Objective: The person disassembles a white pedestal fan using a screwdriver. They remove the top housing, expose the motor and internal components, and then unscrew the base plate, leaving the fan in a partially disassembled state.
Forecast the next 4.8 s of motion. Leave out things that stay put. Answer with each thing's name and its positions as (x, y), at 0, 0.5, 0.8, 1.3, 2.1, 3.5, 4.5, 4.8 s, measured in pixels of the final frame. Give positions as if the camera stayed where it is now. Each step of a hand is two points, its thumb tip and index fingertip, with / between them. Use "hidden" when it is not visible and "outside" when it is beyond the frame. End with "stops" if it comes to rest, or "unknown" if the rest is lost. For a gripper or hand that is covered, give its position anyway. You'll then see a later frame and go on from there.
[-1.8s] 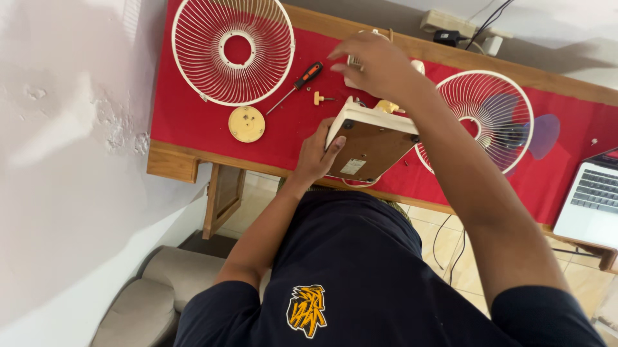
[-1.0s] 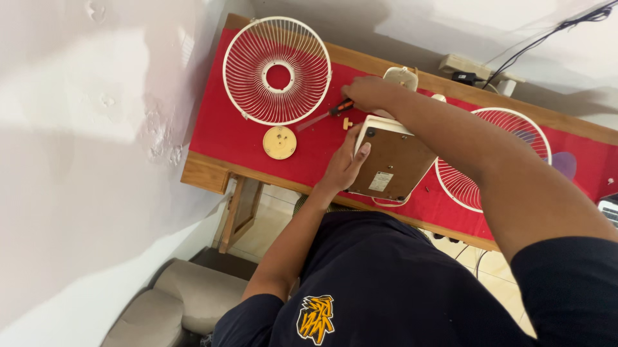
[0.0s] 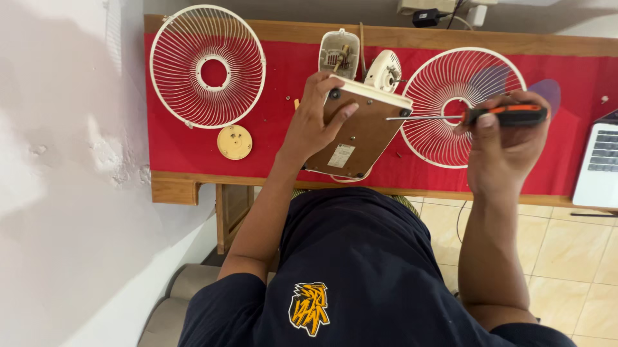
black and orange screwdriver: (468, 118) (419, 102) (409, 96) (402, 92) (372, 97) (361, 95) (380, 94) (392, 95)
white fan body with brown base plate: (355, 130) (352, 115) (350, 114) (349, 114) (350, 115) (345, 124) (357, 120) (357, 120)
small metal screw: (370, 101) (370, 101) (370, 101) (352, 70) (356, 70) (361, 79) (352, 72) hidden
left hand: (353, 107)/(340, 79) (361, 109)/(345, 72) (365, 115)/(350, 65) (364, 108)/(347, 61) (367, 108)/(348, 62) (370, 115)/(347, 56) (369, 109)/(349, 65) (369, 108)/(349, 65)
right hand: (490, 112)/(514, 101) (416, 109)/(452, 102) (405, 103)/(441, 94) (400, 100)/(435, 90) (377, 116)/(397, 96) (377, 106)/(389, 105) (397, 104)/(400, 98) (406, 91)/(410, 85)

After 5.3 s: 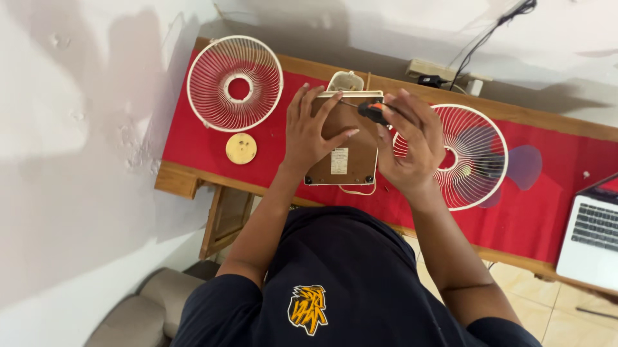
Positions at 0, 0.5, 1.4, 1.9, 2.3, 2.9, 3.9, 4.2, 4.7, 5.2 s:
black and orange screwdriver: (368, 110) (363, 115) (372, 112) (374, 111) (371, 120) (425, 125) (399, 116) (400, 118) (398, 115) (440, 136)
white fan body with brown base plate: (344, 140) (340, 146) (349, 141) (347, 139) (345, 143) (345, 141) (349, 131) (350, 131) (348, 128) (348, 137)
small metal screw: hidden hidden (346, 104) (348, 103) hidden hidden hidden hidden hidden (285, 140)
left hand: (355, 135)/(339, 97) (351, 138)/(337, 103) (351, 108)/(346, 98) (350, 108)/(346, 98) (349, 111)/(345, 100) (345, 109)/(344, 94) (290, 116)/(286, 116) (290, 138)/(289, 135) (291, 131)/(287, 114) (351, 155)/(342, 115)
right hand: (378, 125)/(388, 112) (376, 131)/(386, 126) (385, 125)/(395, 117) (383, 125)/(399, 119) (377, 132)/(388, 128) (421, 125)/(422, 108) (371, 111)/(388, 89) (372, 111)/(388, 90) (371, 110)/(387, 89) (428, 125)/(455, 115)

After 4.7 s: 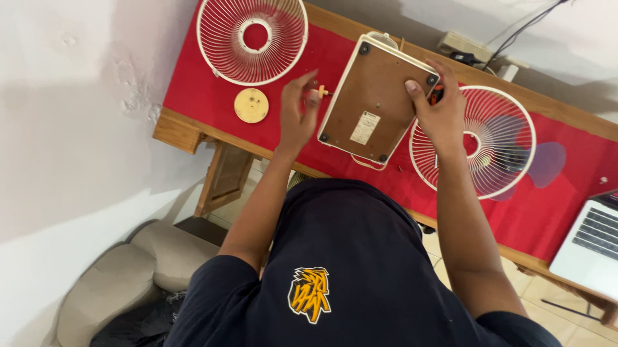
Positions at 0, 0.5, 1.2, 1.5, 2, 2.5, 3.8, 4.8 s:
black and orange screwdriver: (436, 94) (481, 124) (434, 118) (436, 117) (431, 121) (419, 120) (422, 118) (422, 110)
small metal screw: (378, 104) (378, 104) (378, 104) (386, 99) (385, 100) (388, 100) stops
left hand: (316, 94)/(314, 74) (379, 130)/(379, 83) (387, 119)/(381, 69) stops
right hand: (409, 84)/(431, 62) (471, 110)/(503, 103) (435, 122)/(472, 123) (437, 122)/(475, 123) (425, 124)/(465, 124) (408, 129)/(439, 107) (410, 131)/(430, 131) (423, 116)/(432, 107)

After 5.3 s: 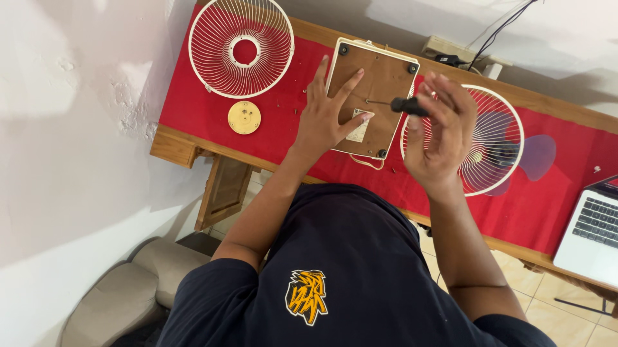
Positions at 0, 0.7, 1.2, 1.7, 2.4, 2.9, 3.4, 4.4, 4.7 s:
black and orange screwdriver: (401, 105) (398, 104) (398, 101) (395, 101) (406, 117) (404, 119) (404, 121) (406, 119) (410, 118)
white fan body with brown base plate: (367, 99) (365, 97) (364, 95) (365, 97) (366, 95) (367, 96) (364, 98) (369, 93) (377, 89)
small metal screw: (367, 100) (366, 97) (366, 95) (368, 95) hidden hidden hidden hidden (289, 108)
left hand: (373, 117)/(361, 70) (369, 110)/(367, 75) (369, 110)/(367, 79) (371, 111)/(367, 83) (368, 105)/(365, 90) (371, 93)/(361, 85) (340, 72)/(331, 66) (317, 102)/(312, 81) (365, 141)/(367, 98)
right hand: (405, 118)/(425, 104) (421, 119)/(414, 110) (392, 123)/(420, 107) (400, 111)/(409, 104) (384, 108)/(403, 95) (381, 111)/(402, 98) (381, 113)/(400, 100) (385, 108)/(401, 99) (392, 107)/(404, 104)

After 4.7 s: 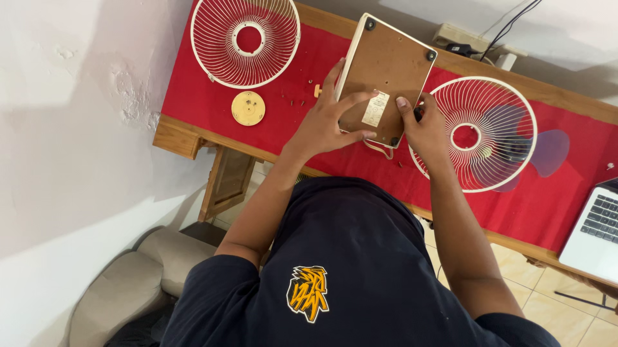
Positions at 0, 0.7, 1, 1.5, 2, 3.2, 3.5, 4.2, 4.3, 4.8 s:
black and orange screwdriver: (418, 111) (463, 110) (446, 128) (445, 132) (433, 139) (431, 136) (431, 135) (432, 129) stops
white fan body with brown base plate: (384, 81) (386, 79) (382, 74) (380, 72) (380, 71) (383, 71) (382, 69) (380, 68) (380, 68) (384, 72)
left hand: (371, 135)/(374, 91) (368, 152)/(372, 80) (368, 145)/(366, 74) (366, 143)/(363, 71) (367, 142)/(363, 70) (369, 144)/(366, 73) (369, 140)/(365, 70) (368, 139)/(363, 68) (368, 139)/(363, 68) (366, 138)/(374, 79)
right hand: (399, 99)/(412, 97) (458, 116)/(510, 105) (440, 130)/(485, 125) (439, 135)/(480, 131) (419, 145)/(460, 137) (447, 142)/(453, 133) (437, 143)/(453, 137) (452, 139)/(461, 130) (443, 142)/(460, 135) (444, 135)/(458, 127)

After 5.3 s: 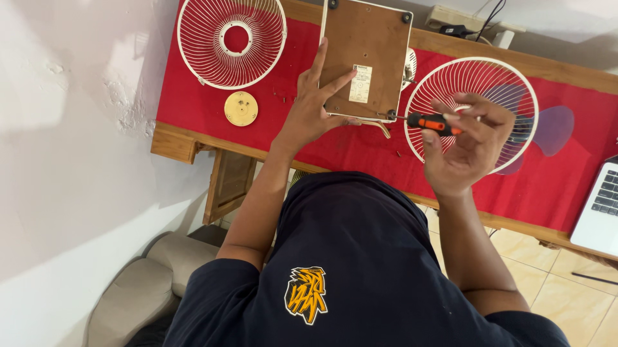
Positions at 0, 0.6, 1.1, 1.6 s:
black and orange screwdriver: (421, 120) (467, 124) (404, 120) (406, 113)
right hand: (428, 126)/(451, 114) (500, 124)/(500, 108) (379, 116)/(387, 103) (379, 117)/(381, 97)

